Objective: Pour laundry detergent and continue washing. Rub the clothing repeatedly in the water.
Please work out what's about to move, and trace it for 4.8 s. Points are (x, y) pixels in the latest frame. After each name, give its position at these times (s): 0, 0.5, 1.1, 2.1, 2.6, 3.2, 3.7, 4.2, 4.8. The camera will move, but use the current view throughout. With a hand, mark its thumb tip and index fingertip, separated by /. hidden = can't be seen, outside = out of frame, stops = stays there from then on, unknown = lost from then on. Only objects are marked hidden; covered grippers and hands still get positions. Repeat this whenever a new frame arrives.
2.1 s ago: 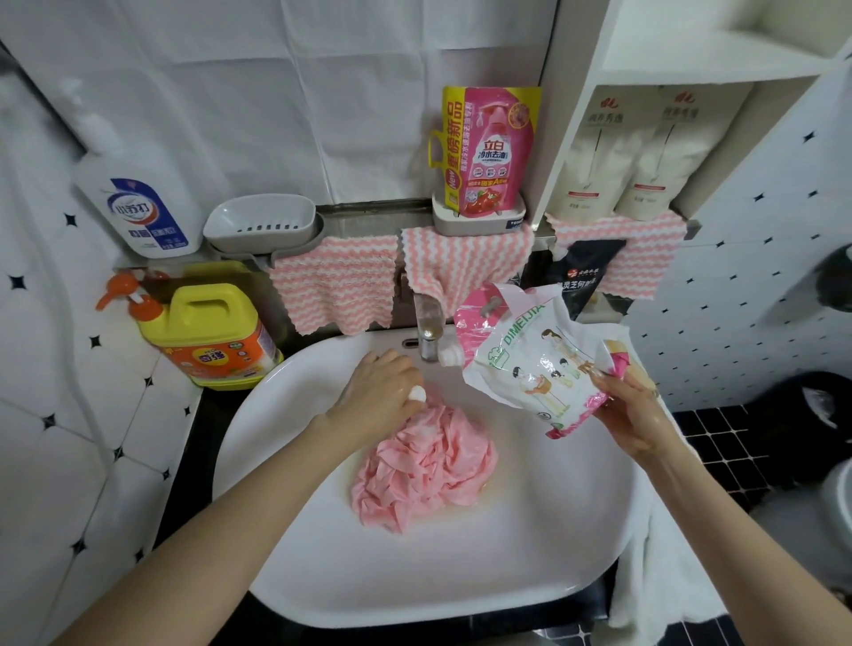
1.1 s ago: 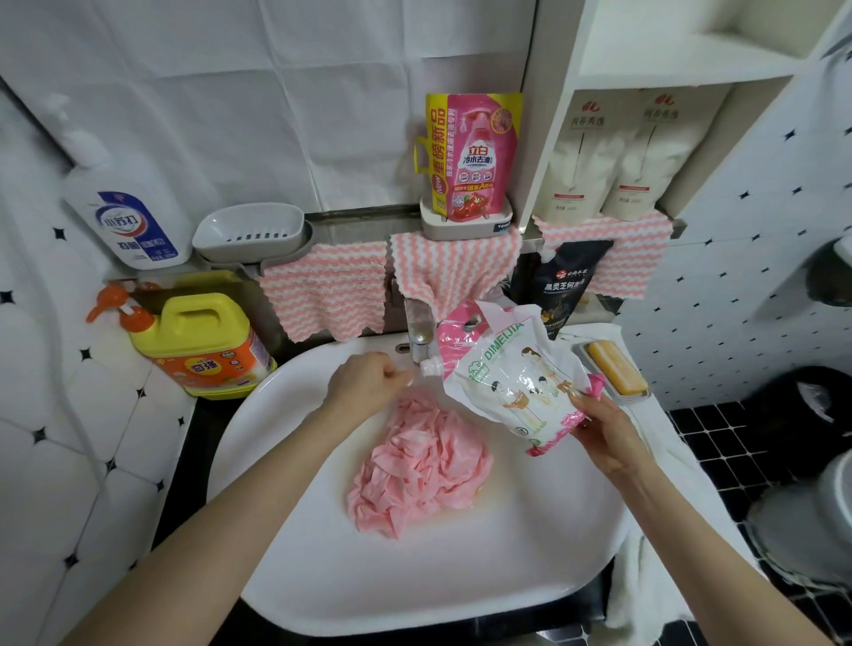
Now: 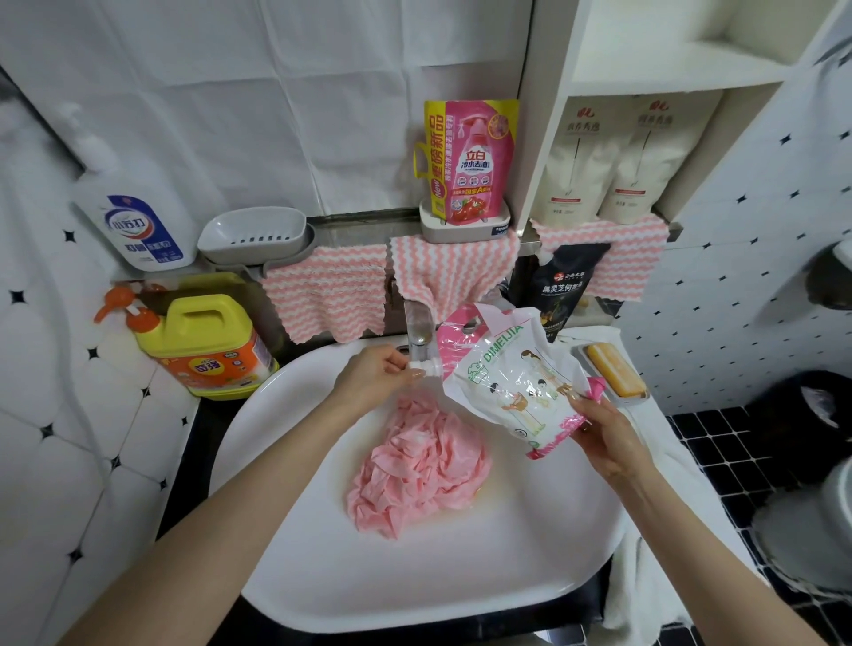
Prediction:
white and pink detergent pouch: (515, 377) (514, 374) (512, 418) (469, 424) (480, 413) (492, 422) (511, 414) (545, 374) (649, 454)
small white screw cap: (418, 368) (424, 363) (454, 375) (449, 375) (459, 366) (464, 370) (477, 346) (536, 298) (617, 380)
left hand: (423, 374)/(412, 373) (431, 372)/(425, 361) (471, 384)/(462, 378) (450, 369)/(443, 367) (470, 391)/(462, 350) (478, 368)/(458, 362) (476, 375)/(481, 334) (518, 366)/(507, 333) (503, 416)/(496, 405)
right hand: (567, 403)/(564, 388) (571, 403)/(568, 385) (547, 474)/(541, 436) (460, 389)/(462, 383) (472, 383)/(472, 367) (481, 387)/(483, 380) (497, 374)/(493, 371) (551, 325)/(552, 323) (623, 401)/(623, 412)

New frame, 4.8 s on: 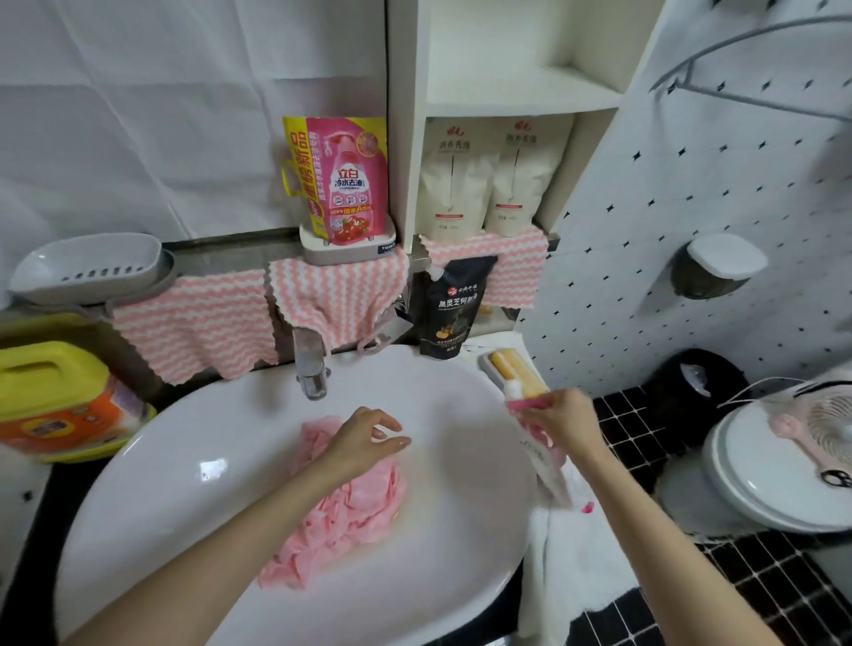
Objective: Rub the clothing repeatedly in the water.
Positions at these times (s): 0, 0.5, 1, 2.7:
small white screw cap: (513, 389) (495, 403) stops
pink garment: (349, 506) (322, 494) (337, 510) (324, 508)
left hand: (406, 439)/(399, 429) (289, 453)/(267, 452) (334, 506)/(322, 471) (333, 465)/(337, 472)
right hand: (518, 410)/(518, 421) (333, 441)/(341, 418) (330, 455)/(331, 456) (321, 445)/(312, 464)

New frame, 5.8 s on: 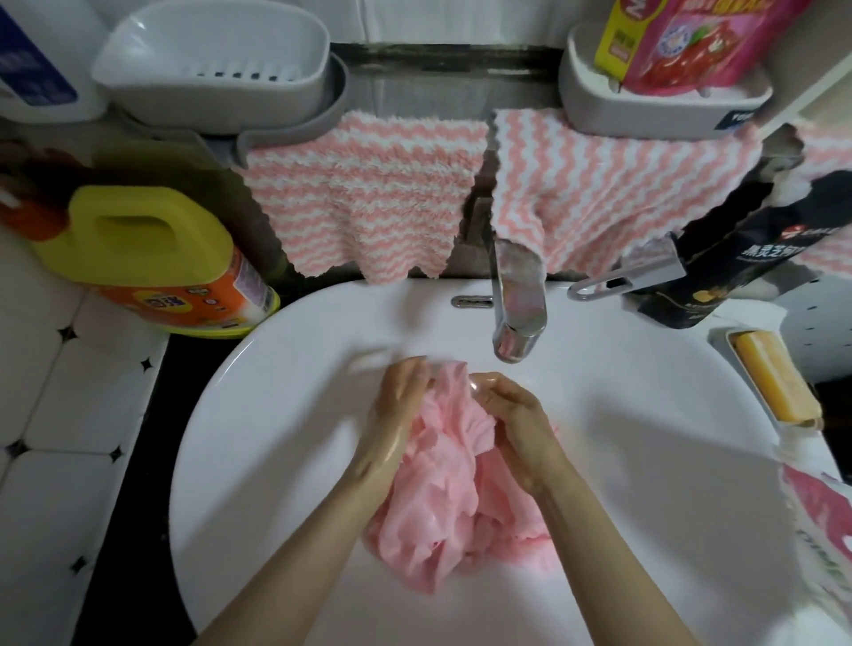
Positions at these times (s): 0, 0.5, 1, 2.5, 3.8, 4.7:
pink garment: (453, 480) (468, 488) (483, 497) (463, 500) (471, 476) (461, 473)

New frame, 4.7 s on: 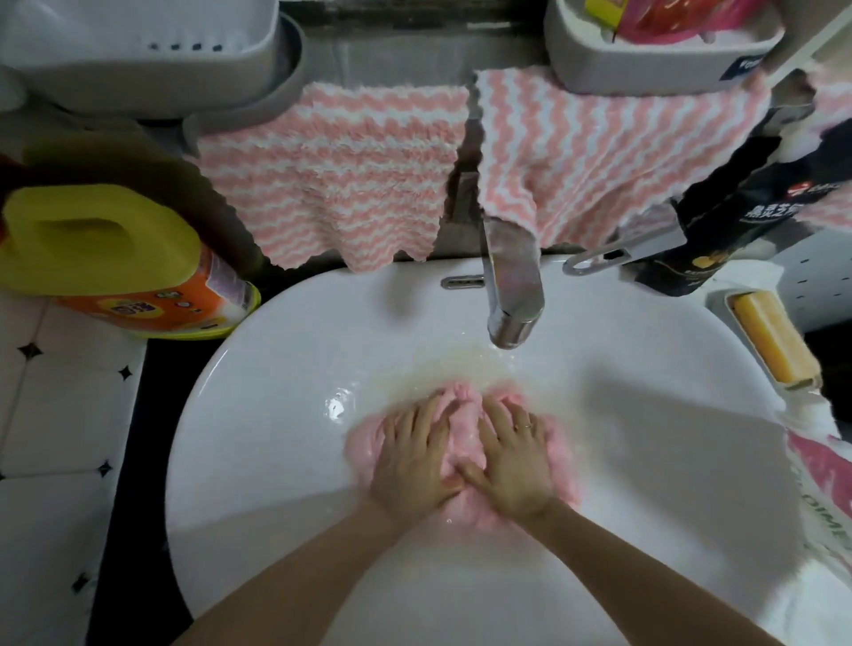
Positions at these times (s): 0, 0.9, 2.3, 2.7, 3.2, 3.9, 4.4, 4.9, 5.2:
pink garment: (462, 456) (466, 466) (474, 480) (473, 470) (480, 456) (477, 468) (476, 449) (463, 436) (460, 449)
left hand: (471, 465)/(453, 405) (454, 401)/(466, 422) (480, 511)/(446, 413) (477, 460)/(452, 441) (484, 439)/(477, 393) (426, 426)/(399, 402) (458, 431)/(469, 395) (459, 498)/(452, 477) (422, 378)/(416, 385)
right hand: (454, 447)/(474, 411) (491, 425)/(480, 441) (479, 455)/(487, 402) (462, 433)/(474, 421) (479, 381)/(481, 412) (530, 403)/(542, 386) (493, 424)/(490, 403) (517, 484)/(498, 457) (480, 384)/(507, 360)

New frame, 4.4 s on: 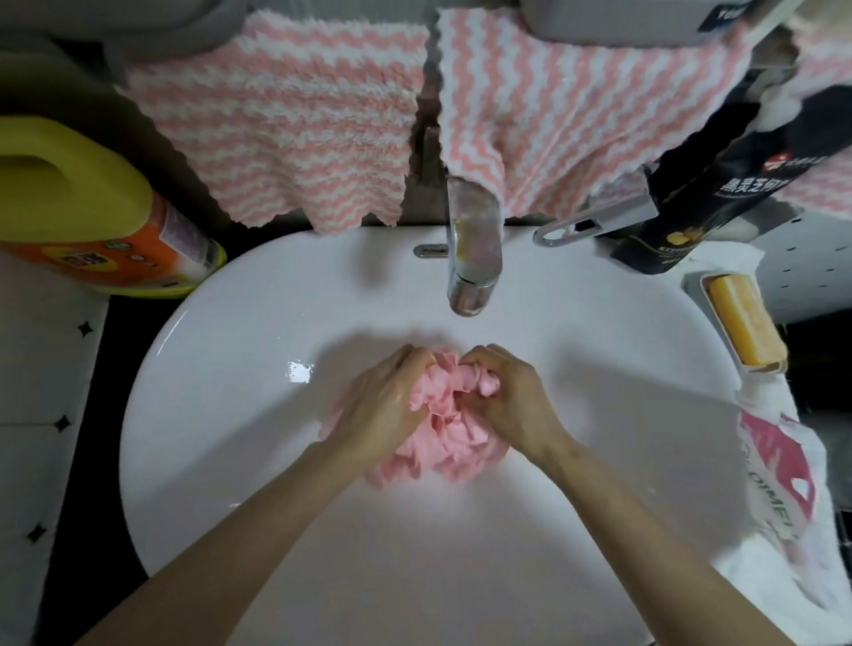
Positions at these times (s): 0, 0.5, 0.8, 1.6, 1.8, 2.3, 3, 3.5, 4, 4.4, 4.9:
pink garment: (439, 420) (428, 406) (426, 420) (433, 448) (432, 436) (434, 427) (428, 422) (439, 440) (439, 414) (434, 437) (441, 430)
left hand: (423, 401)/(436, 365) (418, 466)/(415, 446) (390, 347)/(387, 355) (413, 420)/(414, 401) (412, 386)/(409, 386) (451, 456)/(421, 393) (414, 366)/(412, 360) (428, 419)/(421, 396) (443, 358)/(425, 351) (453, 473)/(427, 382) (425, 393)/(416, 404)
right hand: (458, 395)/(457, 374) (479, 455)/(463, 428) (450, 356)/(480, 333) (430, 418)/(444, 395) (442, 371)/(448, 380) (432, 445)/(436, 392) (456, 387)/(447, 365) (430, 413)/(436, 400) (443, 335)/(445, 374) (428, 426)/(436, 378) (437, 393)/(448, 398)

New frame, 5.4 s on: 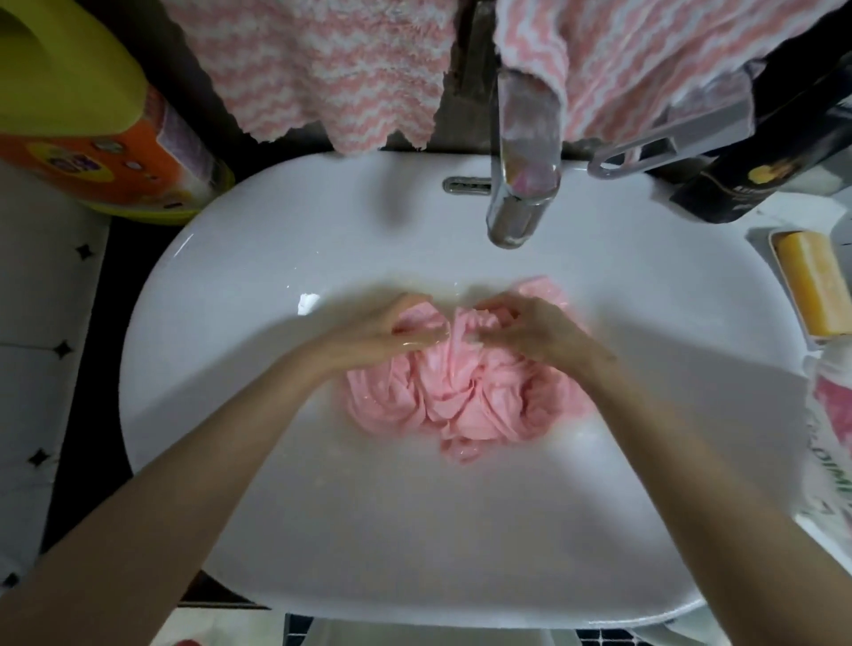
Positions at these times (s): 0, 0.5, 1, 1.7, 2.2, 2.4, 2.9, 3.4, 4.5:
pink garment: (462, 377) (467, 361) (451, 369) (453, 403) (452, 389) (463, 375) (458, 379) (467, 359) (456, 359)
left hand: (451, 339)/(441, 319) (419, 365)/(431, 321) (421, 349)/(414, 328) (454, 439)/(437, 364) (431, 352)/(428, 337) (449, 330)/(437, 311) (451, 403)/(434, 370) (460, 342)/(443, 295) (436, 273)/(408, 239)
right hand: (467, 334)/(475, 309) (494, 357)/(494, 327) (499, 376)/(498, 349) (457, 416)/(468, 366) (478, 340)/(469, 339) (475, 301)/(470, 327) (455, 397)/(468, 353) (486, 293)/(484, 324) (521, 319)/(534, 285)

